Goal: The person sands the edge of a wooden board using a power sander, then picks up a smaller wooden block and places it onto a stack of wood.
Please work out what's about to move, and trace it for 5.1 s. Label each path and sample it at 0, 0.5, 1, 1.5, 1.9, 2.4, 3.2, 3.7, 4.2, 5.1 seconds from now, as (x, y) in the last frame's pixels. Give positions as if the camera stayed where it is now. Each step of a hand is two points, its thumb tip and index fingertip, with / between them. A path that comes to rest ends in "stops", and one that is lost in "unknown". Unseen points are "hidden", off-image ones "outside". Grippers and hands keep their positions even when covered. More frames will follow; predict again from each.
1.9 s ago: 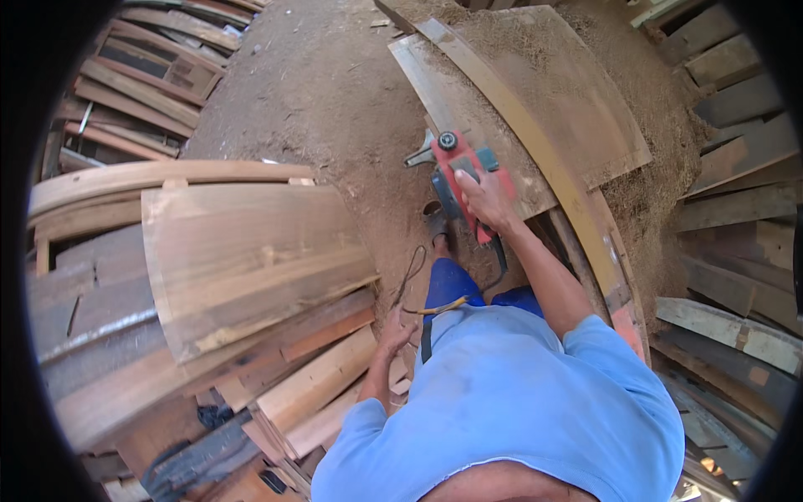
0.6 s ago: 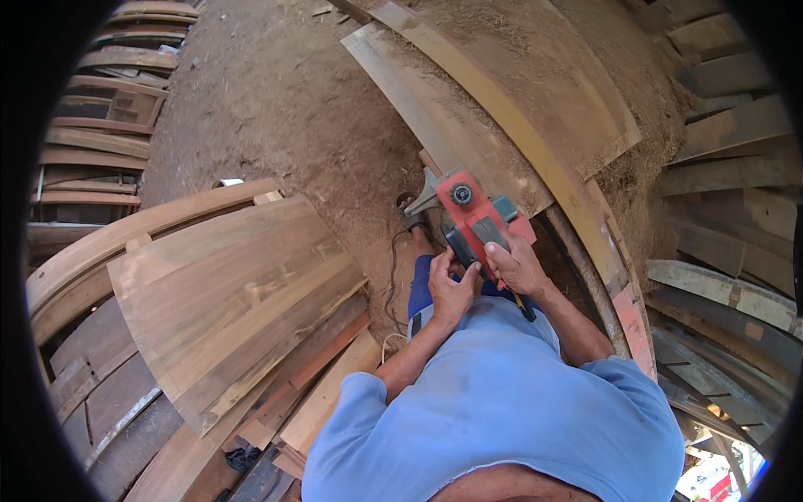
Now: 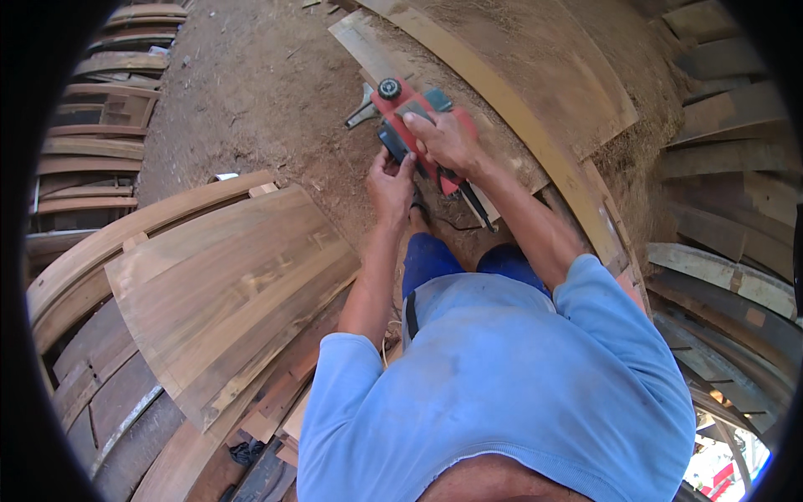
red electric planer: (418, 127) (479, 220) (406, 110) (450, 174) (470, 206) (403, 100) (471, 203) (391, 95) (389, 95) (364, 55)
black power cord with yellow tape: (486, 223) (535, 306) (481, 218) (514, 261) (528, 295) (478, 214) (452, 290) (417, 239) (447, 173) (427, 151)
left hand: (412, 153)/(402, 141) (473, 260)/(458, 243) (394, 135)/(388, 126) (445, 209)/(433, 194) (467, 247)/(454, 228) (389, 162)/(381, 155) (406, 303)/(407, 291) (389, 256)/(387, 243) (396, 186)/(371, 174) (356, 72)/(350, 70)
right hand: (409, 115)/(419, 141) (490, 249)/(487, 249) (391, 102)/(401, 118) (458, 181)/(461, 198) (478, 230)/(480, 233) (389, 90)/(407, 116) (478, 226)/(477, 232) (383, 91)/(398, 110) (382, 88)/(397, 113) (350, 48)/(354, 56)

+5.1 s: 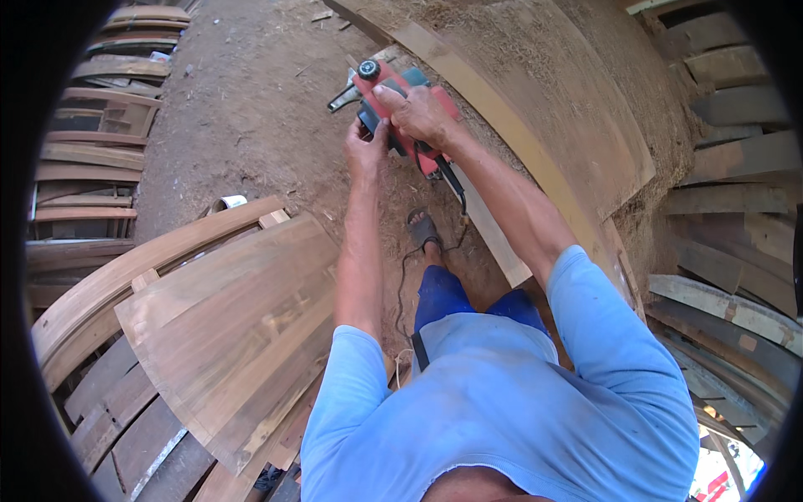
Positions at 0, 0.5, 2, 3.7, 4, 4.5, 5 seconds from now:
red electric planer: (395, 103) (486, 239) (444, 172) (390, 95) (396, 109) (511, 287) (448, 176)
black power cord with yellow tape: (463, 216) (538, 329) (503, 271) (456, 201) (459, 214) (553, 363) (509, 284)
left hand: (385, 120)/(377, 115) (481, 271)/(461, 251) (432, 197)/(418, 189) (380, 118)/(374, 116) (382, 125)/(379, 123) (494, 305)/(486, 293) (409, 192)/(426, 194)
right hand: (385, 98)/(386, 104) (495, 267)/(493, 266) (440, 175)/(446, 188) (371, 92)/(392, 108) (380, 97)/(395, 122) (514, 309)/(508, 301) (437, 182)/(448, 191)

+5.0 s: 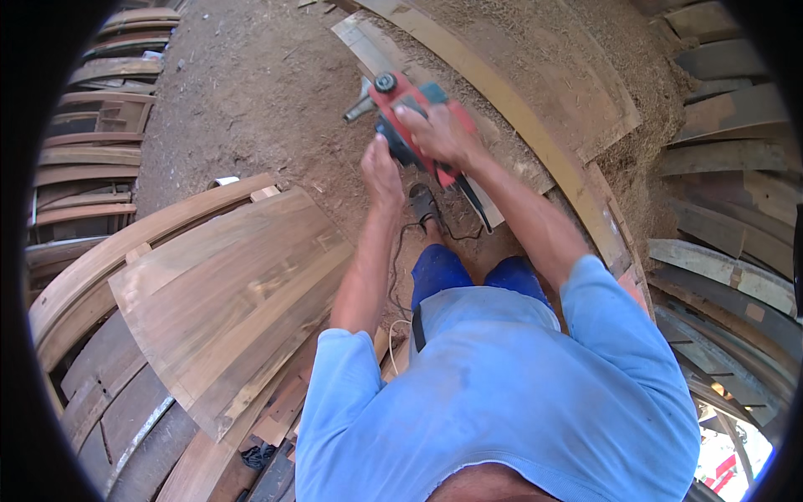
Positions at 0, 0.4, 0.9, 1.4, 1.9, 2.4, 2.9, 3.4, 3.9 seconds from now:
red electric planer: (414, 119) (435, 158) (459, 186) (414, 142) (432, 160) (426, 150) (453, 130) (477, 129) (480, 129)
black power cord with yellow tape: (484, 223) (493, 248) (513, 277) (483, 232) (499, 251) (428, 273) (436, 279) (455, 270) (461, 269)
left hand: (378, 139)/(396, 140) (413, 176)/(422, 174) (433, 204)/(441, 197) (427, 218)/(415, 206) (501, 263)/(497, 255) (427, 292)/(430, 291) (428, 295)/(443, 294) (447, 281)/(455, 277) (451, 278)/(460, 278)
right hand: (399, 120)/(416, 135) (436, 162)/(445, 176) (460, 198)/(464, 199) (424, 128)/(425, 150) (438, 136)/(438, 158) (436, 108)/(429, 133) (468, 93)/(454, 110) (493, 94)/(484, 115) (499, 95)/(492, 117)

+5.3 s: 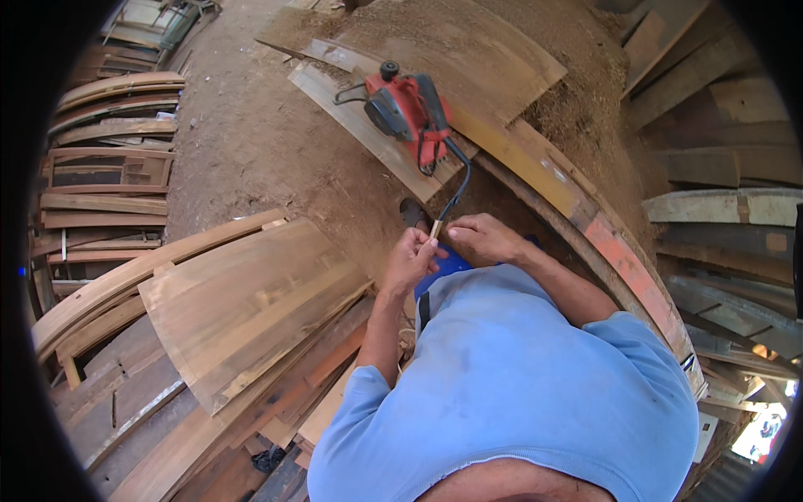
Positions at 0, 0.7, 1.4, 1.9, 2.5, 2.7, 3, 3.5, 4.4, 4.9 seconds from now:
black power cord with yellow tape: (437, 228) (462, 236) (473, 236) (467, 246) (466, 245) (466, 244) (475, 207) (473, 215) (485, 220) (493, 209)
left hand: (433, 241)/(428, 244) (434, 288)/(438, 291) (426, 288)/(429, 291) (436, 285)/(435, 290) (438, 282)/(435, 287) (437, 282)/(435, 287) (445, 228)/(445, 223) (476, 203)/(471, 211) (484, 182)/(485, 166) (480, 200)/(478, 198)
right hand: (448, 230)/(451, 239) (450, 234)/(444, 246) (486, 195)/(472, 205) (483, 203)/(467, 213) (478, 202)/(465, 212) (477, 201)/(464, 210) (466, 204)/(463, 216) (468, 219)/(470, 226) (482, 228)/(490, 223) (496, 219)/(499, 214)

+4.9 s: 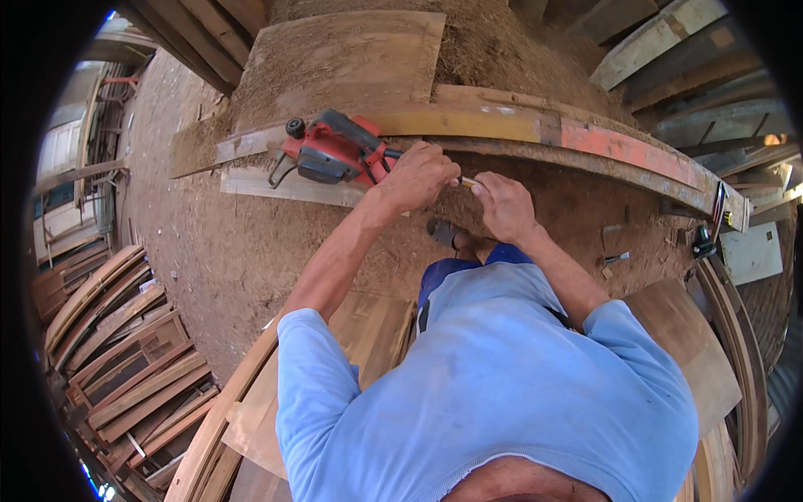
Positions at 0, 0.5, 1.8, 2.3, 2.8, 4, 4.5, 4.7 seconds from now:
red electric planer: (335, 149) (335, 149) (335, 149) (335, 149) (335, 149) (374, 197) (385, 204) (348, 203)
black power cord with yellow tape: (468, 182) (465, 189) (466, 188) (470, 184) (465, 193) (478, 217) (474, 234) (426, 228)
left hand: (451, 182)/(448, 181) (448, 188)/(448, 186) (442, 188)/(448, 187) (441, 169)/(437, 154) (457, 184)/(459, 181) (431, 264)/(425, 259) (407, 230)/(389, 232) (373, 222)/(359, 227)
right hand: (476, 189)/(476, 182) (471, 187)/(472, 201) (471, 186)/(469, 203) (475, 188)/(470, 189) (469, 203)/(471, 207) (361, 197)/(379, 202) (370, 216)/(387, 215) (331, 214)/(354, 216)

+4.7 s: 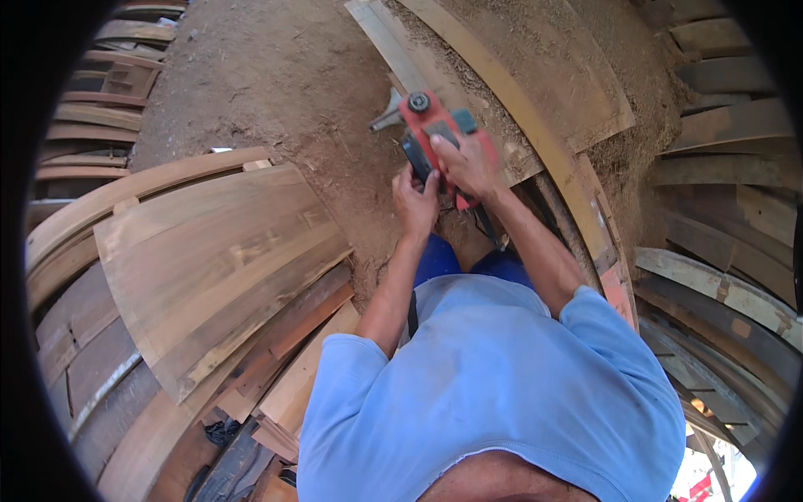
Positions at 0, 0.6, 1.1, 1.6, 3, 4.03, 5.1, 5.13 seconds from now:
red electric planer: (440, 138) (431, 126) (451, 155) (393, 56) (427, 110) (382, 49) (415, 91) (410, 84)
black power cord with yellow tape: (491, 233) (486, 222) (500, 247) (462, 167) (478, 205) (429, 125) (468, 181) (463, 174)
left hand: (437, 172)/(418, 161) (435, 158)/(416, 145) (449, 189)/(424, 171) (389, 81)/(382, 76) (421, 142)/(406, 130) (373, 70)/(368, 75) (407, 117)/(401, 112) (402, 109)/(396, 105)
right hand: (438, 135)/(443, 155) (433, 124)/(439, 145) (448, 162)/(450, 170) (376, 38)/(389, 58) (419, 106)/(429, 126) (366, 35)/(374, 58) (406, 86)/(418, 108) (400, 76)/(412, 100)

